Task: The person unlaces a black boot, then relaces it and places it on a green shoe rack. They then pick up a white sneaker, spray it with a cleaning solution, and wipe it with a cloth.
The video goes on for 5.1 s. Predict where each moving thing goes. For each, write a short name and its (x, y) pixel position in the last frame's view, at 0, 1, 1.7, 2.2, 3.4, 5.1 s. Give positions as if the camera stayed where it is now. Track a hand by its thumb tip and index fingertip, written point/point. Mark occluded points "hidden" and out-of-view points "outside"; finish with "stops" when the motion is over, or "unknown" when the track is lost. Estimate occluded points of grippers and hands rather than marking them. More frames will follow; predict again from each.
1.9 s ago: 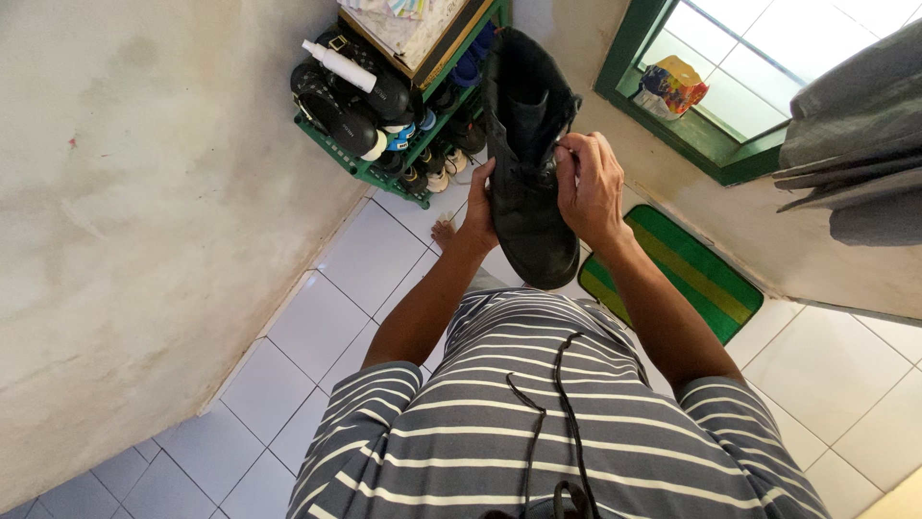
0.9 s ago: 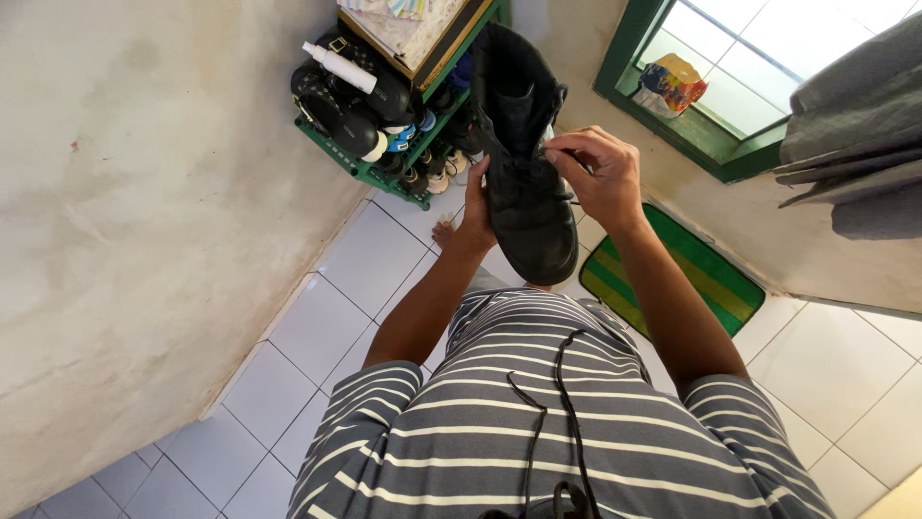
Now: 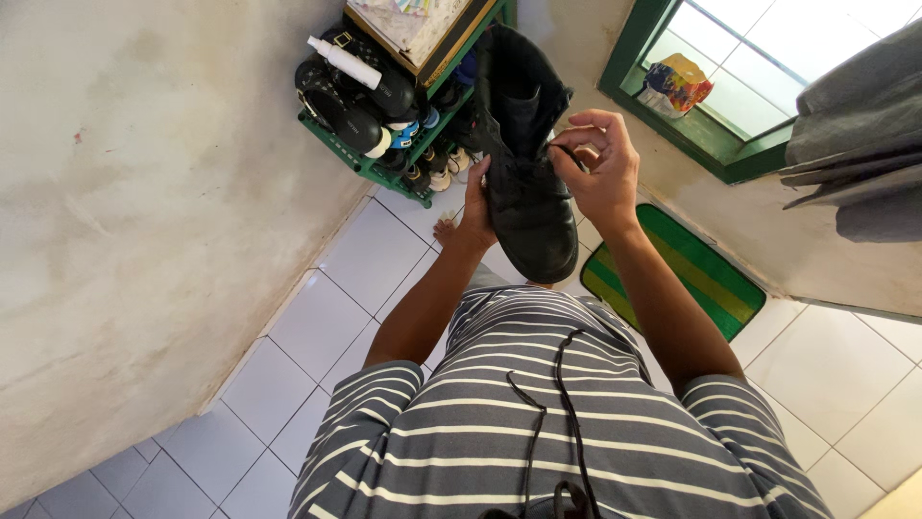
black leather boot: (526, 159) (529, 167) (532, 170) (534, 162) (543, 153) (542, 169)
black shoelace: (555, 151) (551, 161) (554, 165) (560, 167) (576, 166) (633, 135)
left hand: (485, 155)/(529, 155) (488, 163)/(529, 164) (492, 168)/(530, 173) (498, 167)/(528, 168) (507, 160)/(529, 159) (514, 161)/(539, 167)
right hand: (556, 150)/(576, 120) (551, 159)/(561, 149) (559, 163)/(563, 156) (566, 163)/(568, 159) (591, 152)/(625, 133) outside

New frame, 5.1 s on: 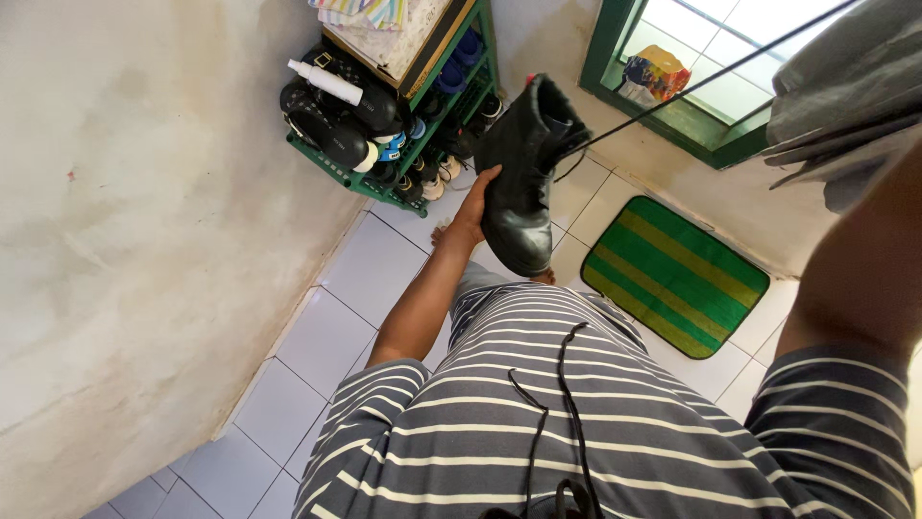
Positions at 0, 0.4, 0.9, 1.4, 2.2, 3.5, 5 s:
black leather boot: (524, 173) (524, 180) (524, 185) (524, 178) (524, 169) (525, 148) (494, 141)
black shoelace: (605, 136) (568, 157) (548, 174) (576, 161) (567, 165) (581, 139) (676, 161)
left hand: (497, 166)/(522, 171) (496, 172)/(528, 176) (500, 173)/(532, 179) (493, 168)/(530, 177) (494, 162)/(528, 162) (484, 144)/(529, 138) (457, 148)/(491, 144)
right hand: outside (588, 158)/(584, 124) (551, 181)/(548, 172) (591, 162)/(614, 153) (579, 111)/(584, 147) (586, 110)/(590, 78) outside

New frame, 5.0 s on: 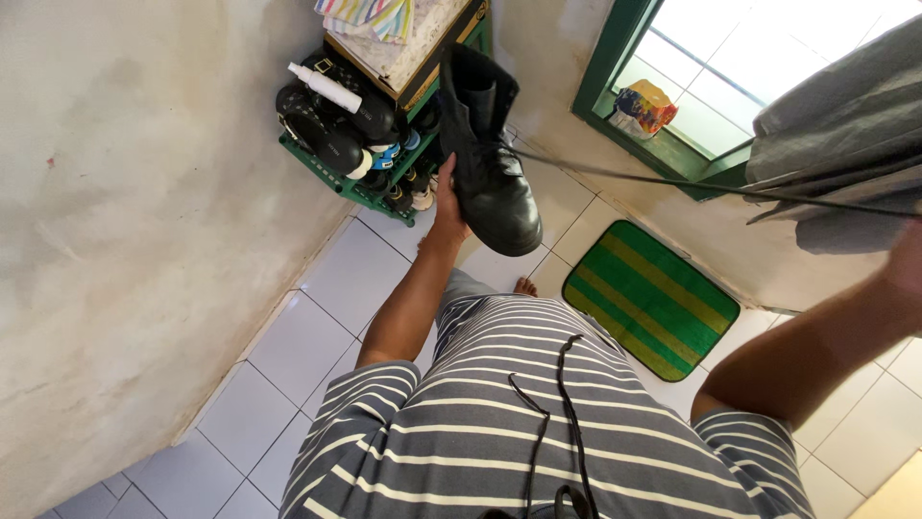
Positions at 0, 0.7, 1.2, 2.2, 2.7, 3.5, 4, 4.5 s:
black leather boot: (487, 151) (488, 158) (505, 149) (527, 140) (531, 144) (539, 152) stops
black shoelace: (663, 180) (550, 206) (550, 183) (542, 155) (554, 168) (574, 191) stops
left hand: (450, 157)/(483, 155) (452, 150)/(514, 145) (461, 145)/(512, 140) (486, 150)/(515, 145) (498, 153)/(512, 150) (511, 156)/(517, 157) stops
right hand: outside/(905, 175) (577, 151)/(573, 143) (559, 155)/(556, 147) (549, 149)/(553, 139) (560, 149)/(563, 140) (582, 149)/(579, 148) (582, 157)/(578, 155) (590, 163)/(583, 164)

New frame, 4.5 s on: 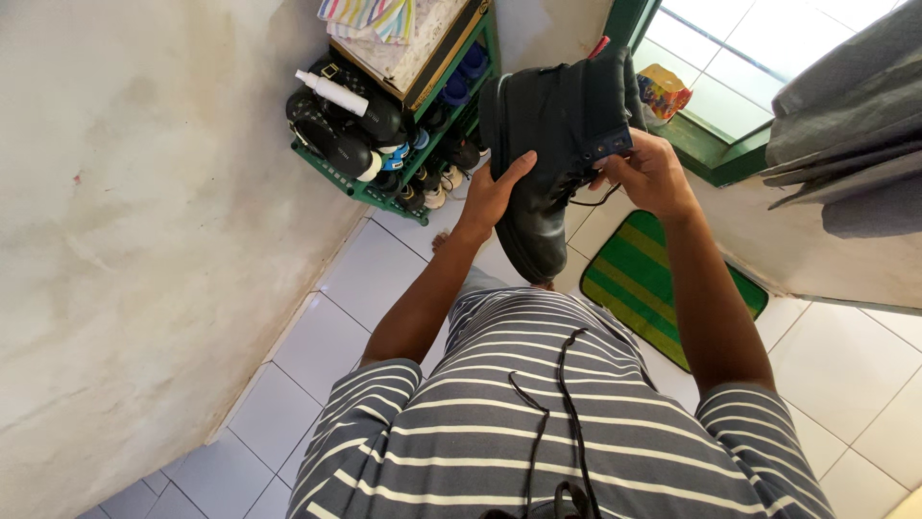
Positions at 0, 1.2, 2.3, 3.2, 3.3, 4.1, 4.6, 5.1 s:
black leather boot: (549, 147) (551, 157) (557, 159) (558, 162) (559, 163) (524, 172) (539, 136) (533, 138)
black shoelace: (589, 190) (585, 194) (586, 189) (583, 200) (585, 201) (667, 116) (559, 184) (561, 152)
left hand: (529, 158)/(529, 155) (525, 159)/(529, 160) (524, 161)/(531, 160) (537, 170)/(536, 164) (537, 170)/(538, 165) (504, 167)/(506, 174) (508, 154)/(529, 153) (487, 134)/(526, 129)
right hand: (605, 158)/(598, 159) (601, 157)/(610, 130) (596, 167)/(608, 157) (588, 177)/(588, 159) (590, 172)/(589, 160) outside (527, 272)/(504, 246) (571, 163)/(576, 141)

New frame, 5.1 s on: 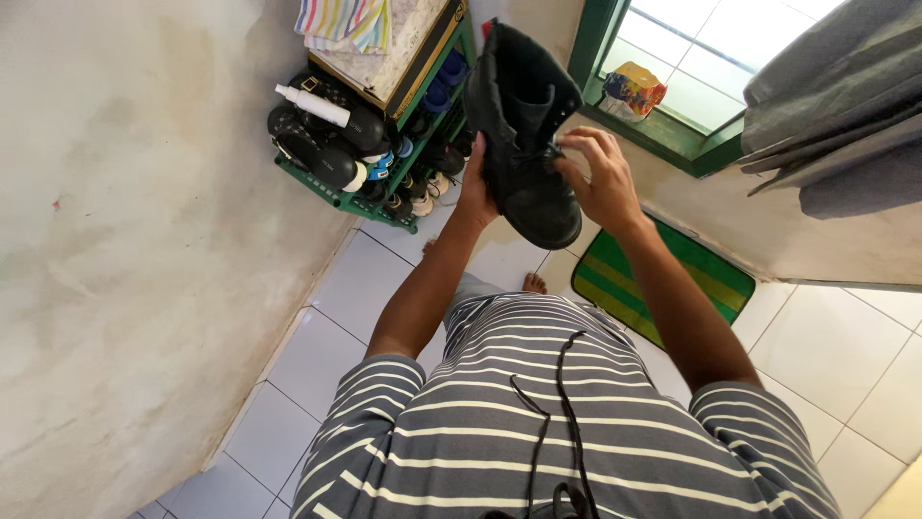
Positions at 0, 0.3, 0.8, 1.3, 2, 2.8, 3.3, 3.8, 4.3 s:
black leather boot: (521, 138) (508, 142) (475, 127) (503, 139) (511, 141) (568, 195) (585, 156) (590, 140) (590, 140)
black shoelace: (550, 153) (555, 160) (651, 140) (605, 183) (563, 140) (586, 195) (593, 149) (569, 149) (568, 157)
left hand: (476, 135)/(515, 129) (464, 141)/(502, 132) (445, 144)/(473, 128) (468, 155)/(496, 139) (485, 172)/(498, 147) (544, 179)/(545, 169) (524, 162)/(530, 160) (531, 172)/(531, 157) (537, 188)/(537, 167)
right hand: (560, 163)/(565, 142) (579, 171)/(574, 168) (858, 213)/(830, 189) (653, 157)/(641, 161) (562, 131)/(568, 135) (574, 178)/(569, 166) (575, 173)/(565, 171) (569, 163)/(577, 164) (567, 167)/(572, 166)

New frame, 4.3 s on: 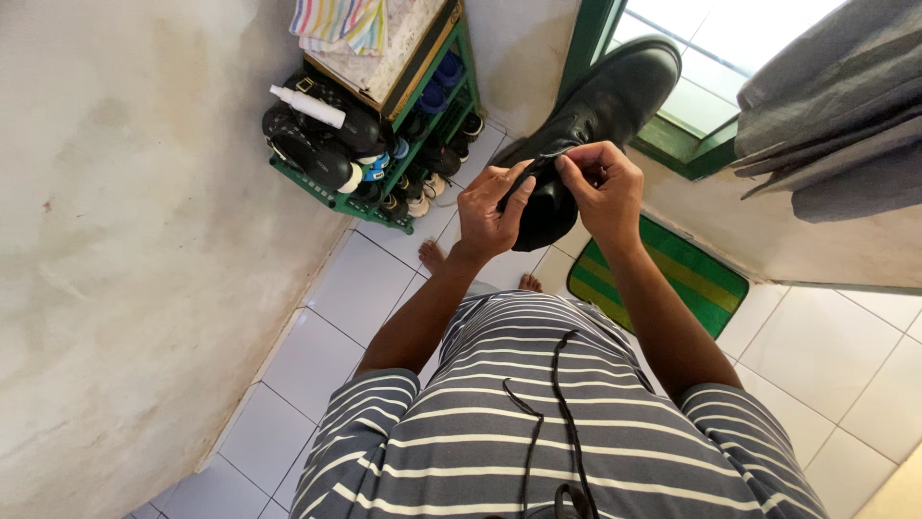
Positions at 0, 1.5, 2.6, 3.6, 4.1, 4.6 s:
black leather boot: (583, 133) (577, 144) (574, 153) (567, 168) (561, 166) (515, 191)
black shoelace: (562, 150) (567, 162) (569, 176) (559, 197) (554, 194) (536, 235)
left hand: (530, 182)/(530, 161) (539, 201)/(542, 179) (548, 208)/(558, 189) (534, 213)/(545, 197) (524, 209)/(535, 193) (495, 225)/(505, 207)
right hand: (561, 161)/(567, 159) (562, 179)/(563, 177) (580, 184)/(568, 183) (559, 201)/(559, 181) (563, 193)/(552, 189) (521, 201)/(521, 207)

